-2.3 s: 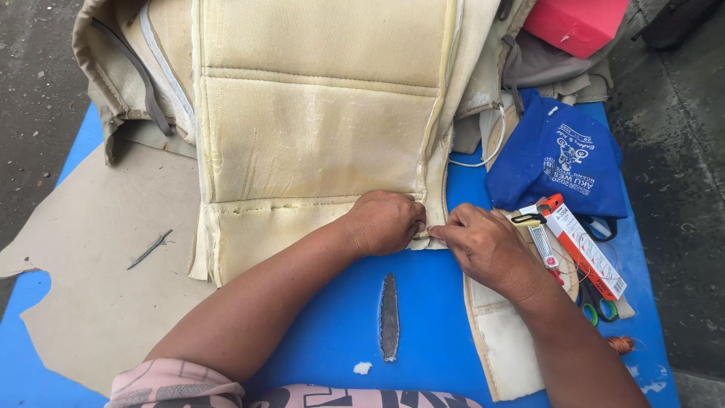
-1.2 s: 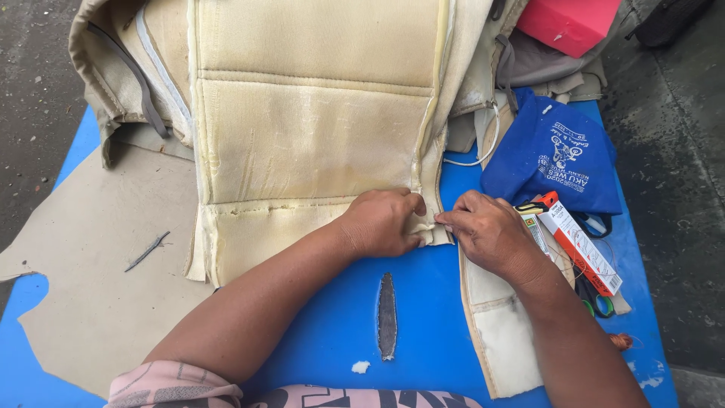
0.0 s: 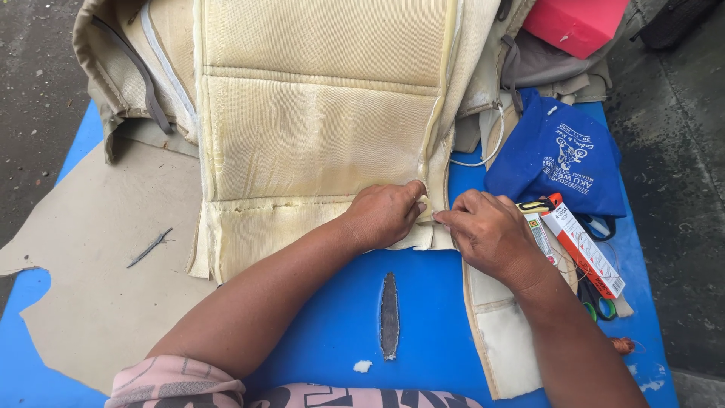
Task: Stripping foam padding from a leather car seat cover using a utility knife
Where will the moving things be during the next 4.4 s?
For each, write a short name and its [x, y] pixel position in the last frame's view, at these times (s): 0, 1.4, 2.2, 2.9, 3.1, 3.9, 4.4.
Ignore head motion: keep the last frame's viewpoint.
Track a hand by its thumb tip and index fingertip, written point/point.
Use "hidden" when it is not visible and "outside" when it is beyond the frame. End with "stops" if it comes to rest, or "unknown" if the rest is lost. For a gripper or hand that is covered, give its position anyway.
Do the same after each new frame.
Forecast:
yellow and black utility knife: [487, 214] [488, 210] [489, 193] [474, 206] [454, 224] [469, 214] [485, 193]
left hand: [419, 201]/[414, 202] [408, 205]/[408, 195] [410, 194]/[410, 186] [413, 184]/[409, 178] [413, 183]/[409, 178] [408, 197]/[407, 193] [405, 199]/[409, 193]
right hand: [444, 219]/[441, 220] [447, 217]/[443, 216] [452, 195]/[441, 197] [444, 203]/[452, 197] [430, 226]/[434, 216] [457, 210]/[446, 201] [444, 194]/[440, 201]

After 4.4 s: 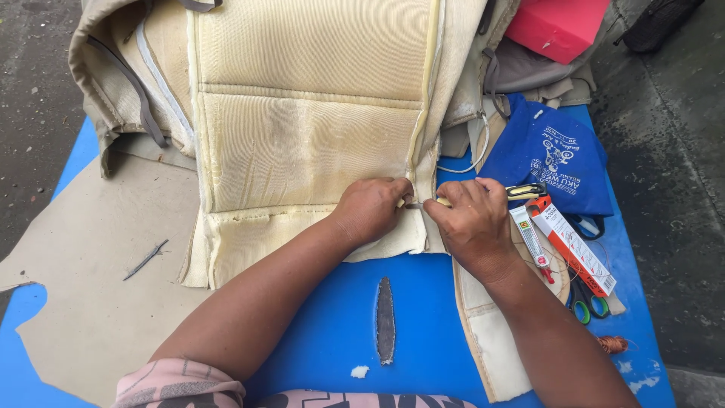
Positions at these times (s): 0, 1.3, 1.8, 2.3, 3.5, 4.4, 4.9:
yellow and black utility knife: [476, 197] [489, 180] [484, 184] [493, 179] [482, 185] [488, 177] [451, 228]
right hand: [436, 200]/[432, 207] [454, 182]/[446, 193] [447, 190]/[437, 198] [461, 181]/[451, 188] [453, 190]/[444, 198] [459, 177]/[448, 186] [423, 208]/[417, 195]

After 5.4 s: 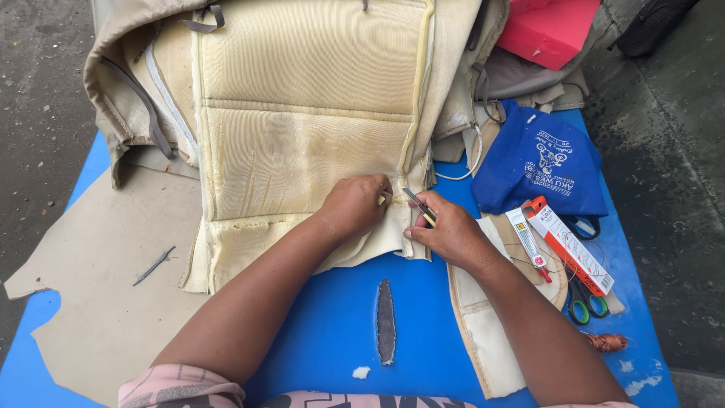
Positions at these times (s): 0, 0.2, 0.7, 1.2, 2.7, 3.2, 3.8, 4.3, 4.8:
yellow and black utility knife: [433, 219] [436, 219] [456, 258] [418, 285] [413, 280] [463, 284] [441, 248] [441, 248] [449, 255]
beige foam-lined car seat cover: [305, 144] [307, 144] [317, 149] [317, 153] [318, 153] [316, 150] [315, 155] stops
left hand: [384, 200]/[385, 194] [387, 200]/[388, 196] [399, 216]/[398, 212] [397, 204]/[398, 199] [397, 197]/[400, 196] [391, 212]/[393, 209] [394, 210]/[392, 206] [400, 211]/[397, 209] [393, 211]/[395, 210]
right hand: [411, 236]/[410, 205] [416, 219]/[410, 204] [438, 214]/[433, 190] [410, 241]/[413, 226] [404, 237]/[408, 220] [437, 239]/[444, 218] [410, 227]/[420, 209] [411, 227]/[419, 209] [429, 219]/[425, 202]

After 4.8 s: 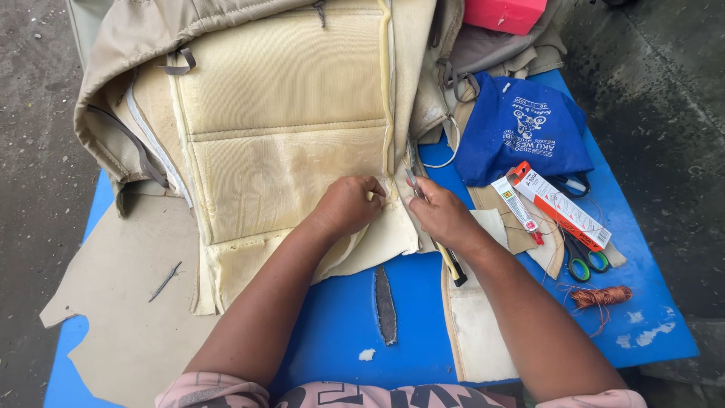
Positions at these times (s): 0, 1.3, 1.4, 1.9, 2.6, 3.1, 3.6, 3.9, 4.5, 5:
yellow and black utility knife: [437, 232] [430, 224] [431, 229] [435, 264] [426, 272] [419, 273] [415, 271] [414, 269] [424, 276] [419, 275]
left hand: [378, 198]/[381, 197] [375, 236]/[366, 222] [364, 212]/[358, 209] [370, 211]/[371, 206] [382, 209]/[371, 211] stops
right hand: [412, 200]/[408, 185] [417, 211]/[410, 180] [413, 207]/[405, 177] [412, 229]/[404, 212] [404, 239]/[402, 216] [400, 242]/[399, 218] [397, 238]/[397, 214] [395, 238]/[394, 214] [401, 244]/[397, 220] [398, 245]/[396, 220]

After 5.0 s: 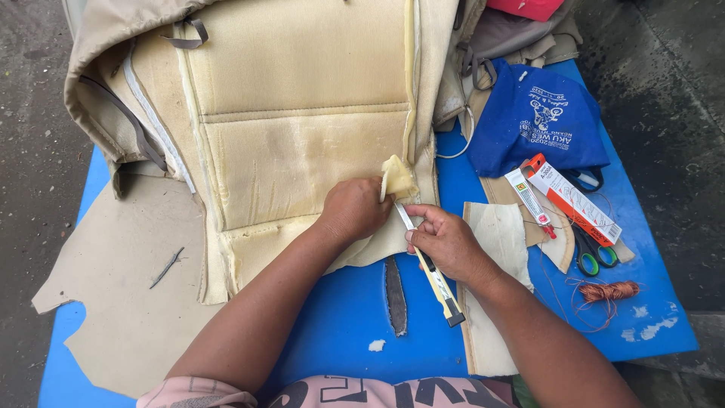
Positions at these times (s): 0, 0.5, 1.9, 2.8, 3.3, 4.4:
yellow and black utility knife: [429, 265] [424, 261] [445, 262] [460, 199] [456, 199] [462, 196]
left hand: [392, 196]/[379, 197] [389, 192]/[379, 194] [388, 193]/[376, 200] [393, 206]/[386, 208] stops
right hand: [409, 235]/[406, 210] [404, 228]/[402, 206] [418, 235]/[406, 208] [427, 214]/[422, 219] [431, 210]/[417, 216] [431, 206]/[420, 210]

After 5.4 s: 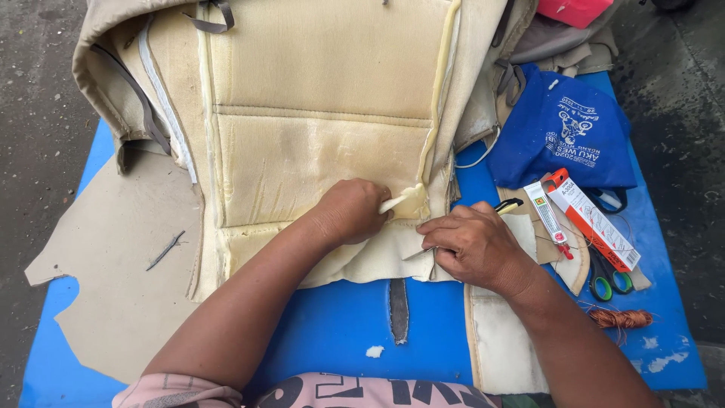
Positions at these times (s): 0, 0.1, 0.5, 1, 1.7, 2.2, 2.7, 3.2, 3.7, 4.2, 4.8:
yellow and black utility knife: [467, 228] [464, 232] [466, 219] [433, 248] [433, 243] [467, 230] [467, 231] [465, 233] [464, 233] [475, 232] [472, 233]
right hand: [442, 243]/[427, 249] [443, 243]/[427, 248] [439, 227]/[426, 228] [406, 259]/[397, 270] [408, 255]/[401, 258] [430, 230]/[433, 240] [428, 229]/[432, 240] [425, 228]/[432, 241] [425, 229]/[422, 236] [431, 227]/[434, 239] [427, 229]/[434, 241]

